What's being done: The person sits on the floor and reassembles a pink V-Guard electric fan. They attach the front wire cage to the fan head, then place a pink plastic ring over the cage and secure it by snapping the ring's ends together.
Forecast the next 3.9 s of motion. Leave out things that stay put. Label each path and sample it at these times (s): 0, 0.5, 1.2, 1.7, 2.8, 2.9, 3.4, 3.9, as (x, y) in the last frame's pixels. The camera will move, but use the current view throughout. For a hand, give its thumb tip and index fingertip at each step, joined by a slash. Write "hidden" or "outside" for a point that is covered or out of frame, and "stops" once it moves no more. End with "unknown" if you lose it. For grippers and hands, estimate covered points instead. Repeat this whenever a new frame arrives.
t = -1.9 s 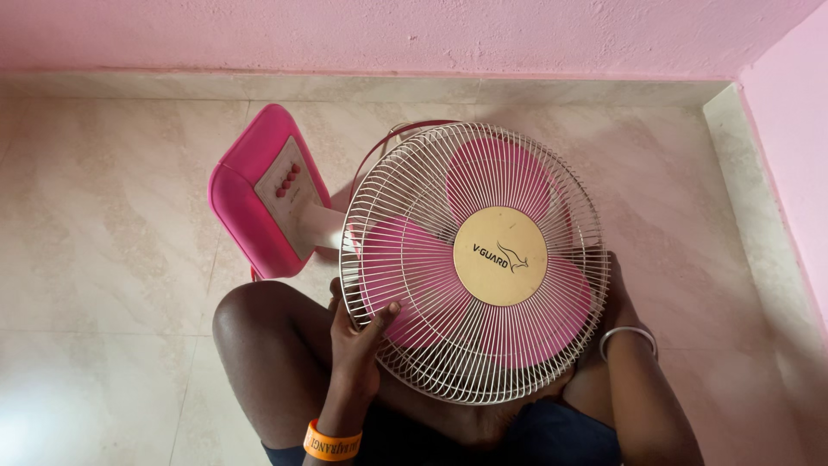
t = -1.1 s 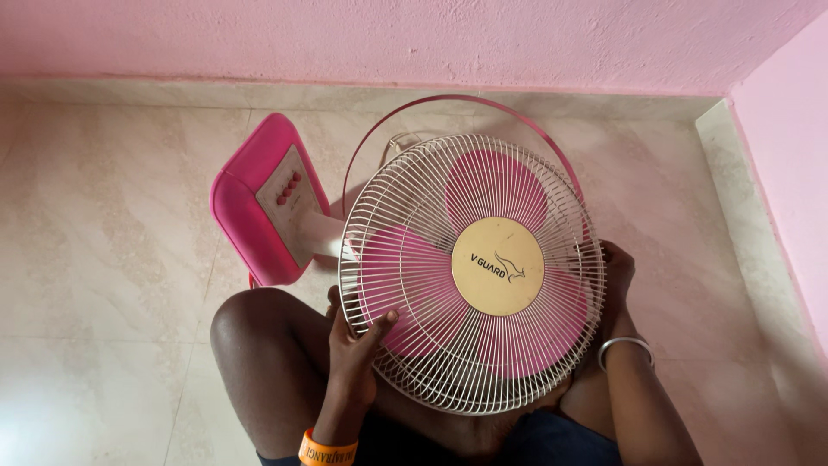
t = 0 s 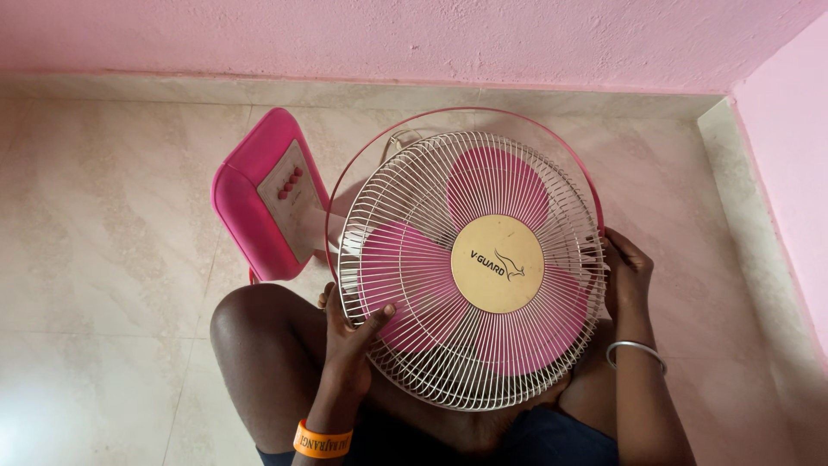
left hand: (391, 308)/(358, 275) (391, 307)/(363, 276) (391, 308)/(367, 276) (390, 306)/(369, 278) (315, 266)/(329, 255) (323, 245)/(323, 231) (337, 254)/(330, 254) (328, 245)/(327, 241)
right hand: (602, 242)/(602, 230) (604, 245)/(601, 230) (607, 251)/(603, 241) (611, 256)/(590, 234) (602, 251)/(592, 229) stops

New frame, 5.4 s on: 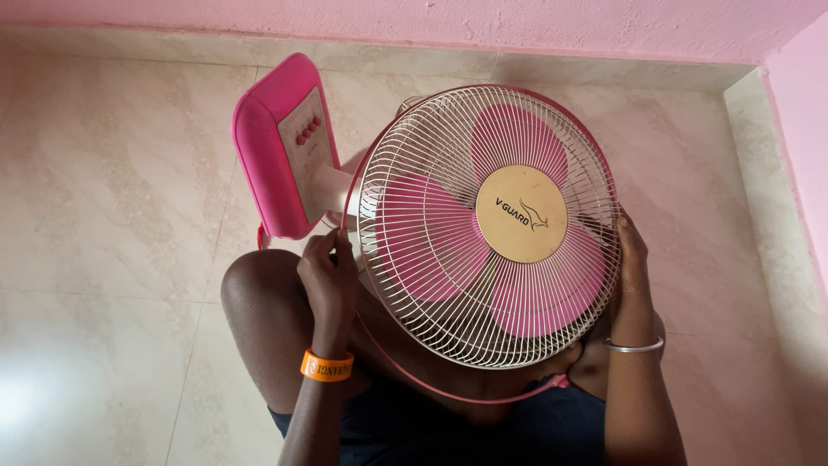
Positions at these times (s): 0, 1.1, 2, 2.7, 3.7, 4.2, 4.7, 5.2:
pink V-Guard table fan: (436, 207) (437, 208) (435, 213) (433, 206) (434, 205) (431, 207) (431, 203) (418, 205)
pink plastic ring: (481, 243) (481, 257) (489, 261) (487, 247) (486, 243) (486, 245) (487, 240) (477, 241)
left hand: (342, 234)/(344, 236) (339, 253)/(342, 248) (360, 268)/(361, 259) (361, 266)/(361, 254) (361, 263)/(360, 251) (363, 269)/(359, 255) (363, 272)/(357, 252) (366, 312)/(352, 274)

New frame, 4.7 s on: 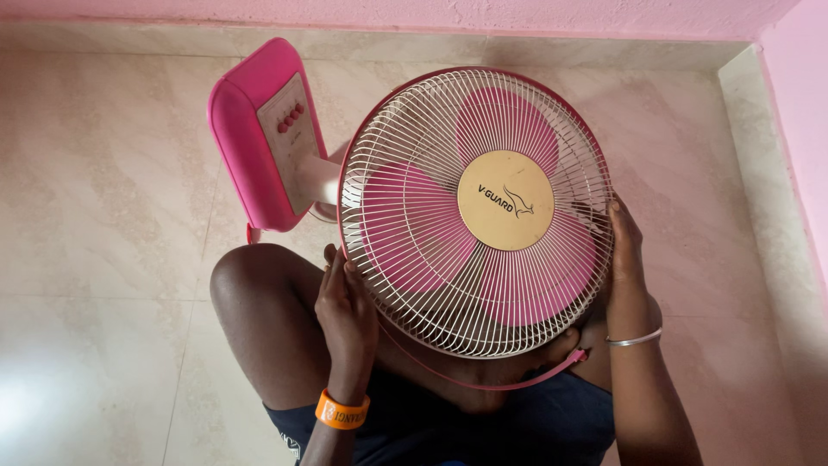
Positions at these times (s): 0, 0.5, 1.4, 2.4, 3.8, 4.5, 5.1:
pink V-Guard table fan: (418, 193) (405, 195) (403, 187) (398, 186) stops
front wire cage with V-Guard badge: (486, 208) (480, 211) (477, 206) (473, 203) stops
pink plastic ring: (475, 228) (466, 229) (463, 220) (461, 217) (460, 208) stops
left hand: (350, 263)/(344, 244) (354, 304)/(340, 267) (387, 321)/(379, 287) (375, 329)/(379, 301) (379, 332)/(379, 310) stops

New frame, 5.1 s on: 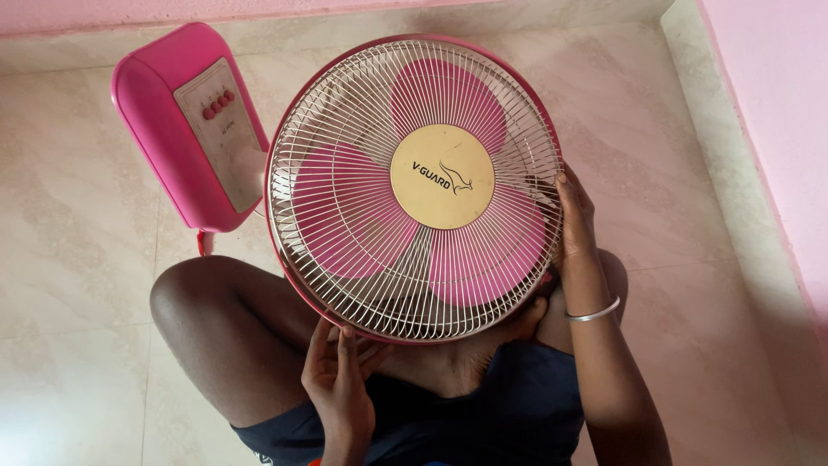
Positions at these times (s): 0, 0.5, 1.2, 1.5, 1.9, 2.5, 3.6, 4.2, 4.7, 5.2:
front wire cage with V-Guard badge: (424, 185) (425, 186) (424, 186) (424, 187) (425, 188) (424, 190) (430, 195) (429, 196) (431, 183) (433, 171)
pink plastic ring: (414, 189) (411, 190) (416, 190) (413, 190) (413, 190) (416, 190) (423, 186) (431, 194) (416, 141) (411, 139)
left hand: (347, 329)/(340, 307) (344, 331)/(336, 308) (351, 332)/(344, 308) (348, 332)/(342, 309) (350, 333)/(342, 312) (349, 332)/(357, 323) (358, 337)/(360, 332) (356, 345)/(350, 334) (294, 256)/(296, 250) (288, 221)/(294, 219)
right hand: (560, 174)/(552, 159) (561, 175)/(552, 160) (559, 175)/(553, 160) (558, 175)/(552, 161) (558, 176)/(552, 161) (563, 179)/(554, 161) (588, 182)/(562, 166) (587, 180)/(579, 166) (590, 161)/(589, 140) (567, 163)/(558, 146)

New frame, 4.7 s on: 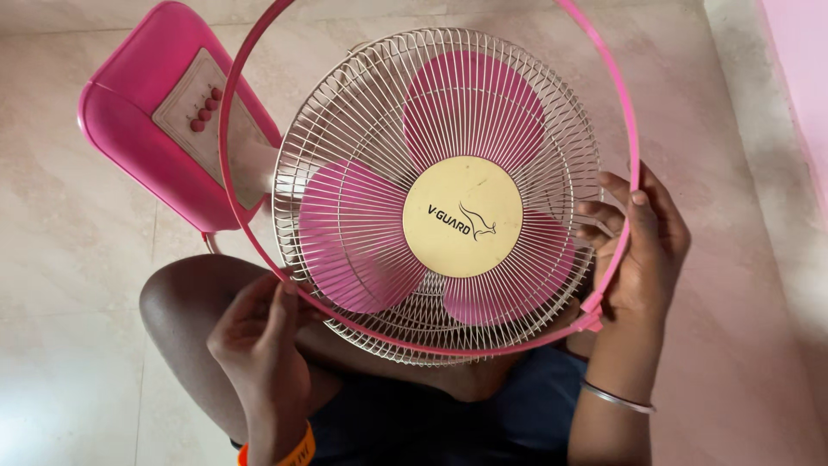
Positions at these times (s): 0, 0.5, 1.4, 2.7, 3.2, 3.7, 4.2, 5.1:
front wire cage with V-Guard badge: (445, 199) (448, 185) (447, 185) (441, 163) (439, 164) (434, 168) (434, 171) (437, 175)
pink plastic ring: (430, 158) (424, 154) (436, 179) (431, 154) (424, 147) (418, 150) (415, 149) (421, 157)
left hand: (287, 284)/(290, 274) (280, 245)/(288, 240) (326, 242)/(293, 228) (527, 249)/(544, 204) (519, 238)/(518, 214) (508, 235)/(508, 211) (510, 236)/(509, 208) (519, 236)/(516, 206)
right hand: (637, 194)/(636, 164) (607, 193)/(598, 168) (590, 192)/(591, 166) (571, 190)/(582, 152) (657, 199)/(643, 180) (572, 182)/(570, 175) (528, 204)/(526, 202) (581, 214)/(576, 205)

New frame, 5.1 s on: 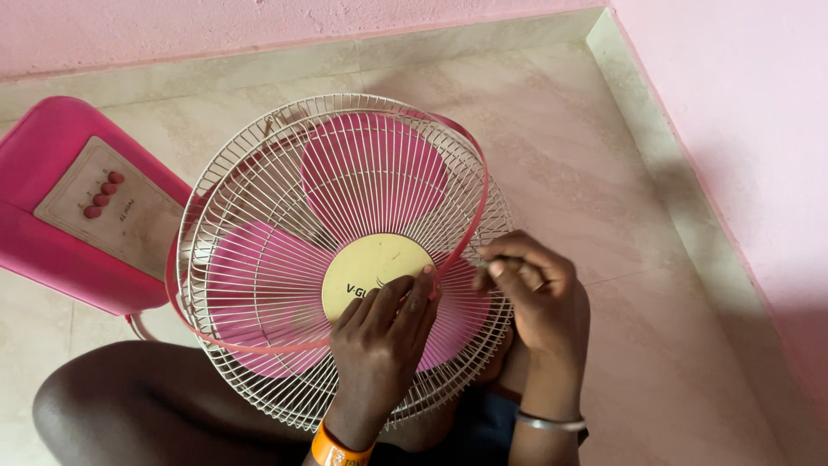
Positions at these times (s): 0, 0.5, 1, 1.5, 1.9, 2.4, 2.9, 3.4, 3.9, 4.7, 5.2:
front wire cage with V-Guard badge: (345, 246) (350, 248) (343, 252) (335, 253) (335, 251) (337, 251) (333, 259) (333, 263) (332, 259) (326, 260) (322, 262)
pink plastic ring: (326, 230) (332, 237) (323, 236) (317, 236) (318, 235) (315, 238) (311, 245) (318, 250) (319, 245) (317, 247) (313, 249)
small metal screw: hidden hidden (427, 296) (423, 299) (428, 302) (445, 307) (438, 320) (430, 333) (428, 334) (441, 334) (439, 332)
left hand: (435, 297)/(427, 269) (429, 320)/(411, 285) (406, 317)/(397, 279) (404, 318)/(396, 285) (408, 324)/(401, 291) (405, 321)/(397, 288) (402, 321)/(394, 281) (408, 332)/(401, 291) (406, 340)/(398, 296) (402, 342)/(391, 301) (395, 355)/(392, 313)
right hand: (493, 266)/(487, 258) (444, 306)/(437, 296) (438, 301)/(442, 280) (433, 301)/(436, 284) (437, 305)/(442, 289) (453, 312)/(463, 293) (410, 342)/(423, 344) (420, 342)/(430, 339) (424, 337)/(432, 342) (431, 331)/(450, 303) (426, 340)/(441, 292)

